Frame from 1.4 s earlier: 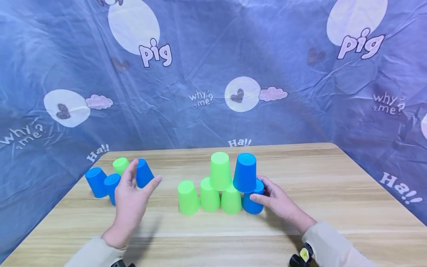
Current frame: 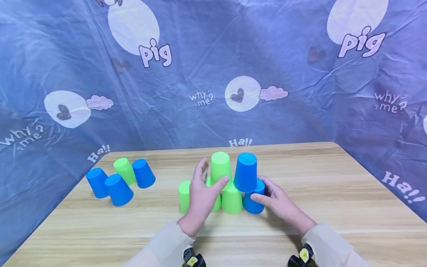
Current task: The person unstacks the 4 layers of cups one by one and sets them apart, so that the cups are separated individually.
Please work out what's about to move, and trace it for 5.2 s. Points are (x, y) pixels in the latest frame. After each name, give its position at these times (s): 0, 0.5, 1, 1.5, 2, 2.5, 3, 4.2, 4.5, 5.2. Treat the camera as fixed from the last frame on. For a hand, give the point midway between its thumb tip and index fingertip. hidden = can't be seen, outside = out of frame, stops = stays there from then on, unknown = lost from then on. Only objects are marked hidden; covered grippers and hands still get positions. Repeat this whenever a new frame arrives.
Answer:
green plastic cup: (221, 169) (221, 169) (221, 170) (217, 168) (208, 168) (197, 168) (184, 168) (149, 176) (145, 180) (143, 184)
left hand: (220, 167) (224, 167) (226, 170) (220, 168) (212, 168) (201, 169) (188, 169) (152, 178) (146, 181) (141, 186)

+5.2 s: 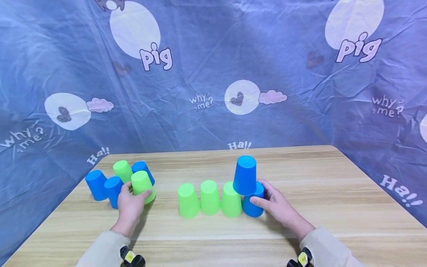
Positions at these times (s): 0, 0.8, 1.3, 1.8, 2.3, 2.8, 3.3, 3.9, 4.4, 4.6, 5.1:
blue plastic cup: (245, 175) (245, 175) (245, 175) (245, 175) (245, 175) (245, 175) (245, 173) (247, 173) (247, 174) (247, 174) (234, 175)
left hand: (141, 188) (140, 192) (138, 188) (158, 166) (210, 159) (239, 162) (250, 168) (253, 172) (253, 173) (253, 173) (241, 175)

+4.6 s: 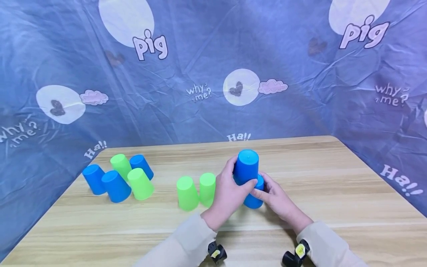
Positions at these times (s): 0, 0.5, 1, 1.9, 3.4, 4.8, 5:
blue plastic cup: (246, 168) (233, 169) (209, 173) (126, 178) (56, 201) hidden (79, 206)
left hand: (253, 167) (241, 169) (215, 173) (128, 179) (54, 200) unknown

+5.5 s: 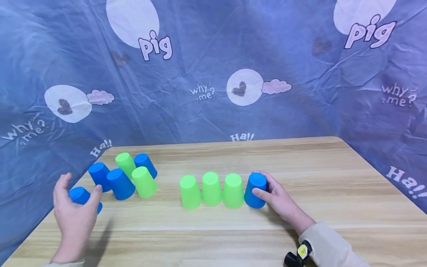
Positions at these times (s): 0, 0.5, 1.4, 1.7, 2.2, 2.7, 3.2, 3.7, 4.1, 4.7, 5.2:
green plastic cup: (190, 192) (190, 192) (190, 192) (190, 192) (190, 192) (190, 191) (187, 193) (180, 195) (171, 195) (149, 202) (126, 210)
left hand: (80, 182) (125, 178) (182, 181) (188, 178) (192, 181) (193, 186) (191, 186) (184, 189) (172, 189) (149, 194) (124, 202)

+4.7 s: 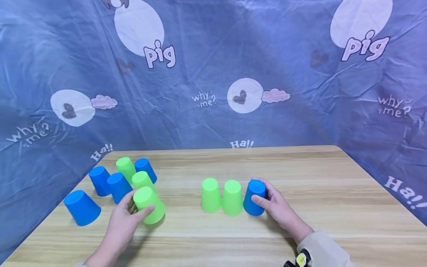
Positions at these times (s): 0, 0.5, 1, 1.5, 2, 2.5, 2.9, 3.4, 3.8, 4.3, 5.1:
green plastic cup: (149, 205) (126, 213) (108, 212) (106, 212) stops
left hand: (149, 197) (124, 205) (105, 204) (102, 204) (100, 201) (127, 188) (152, 185) (177, 181) (196, 182) (210, 184) (214, 185)

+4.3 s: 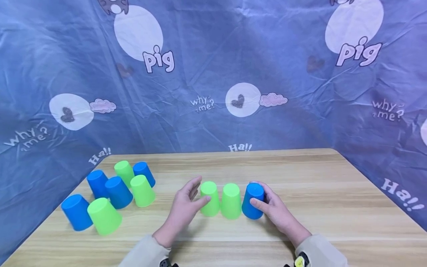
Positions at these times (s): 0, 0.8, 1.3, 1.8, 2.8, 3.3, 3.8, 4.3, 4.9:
green plastic cup: (209, 199) (210, 198) (209, 197) (206, 196) (185, 198) (170, 203) (158, 207) (141, 212) (135, 214)
left hand: (209, 187) (212, 188) (212, 188) (209, 186) (185, 188) (170, 192) (157, 195) (139, 199) (131, 203)

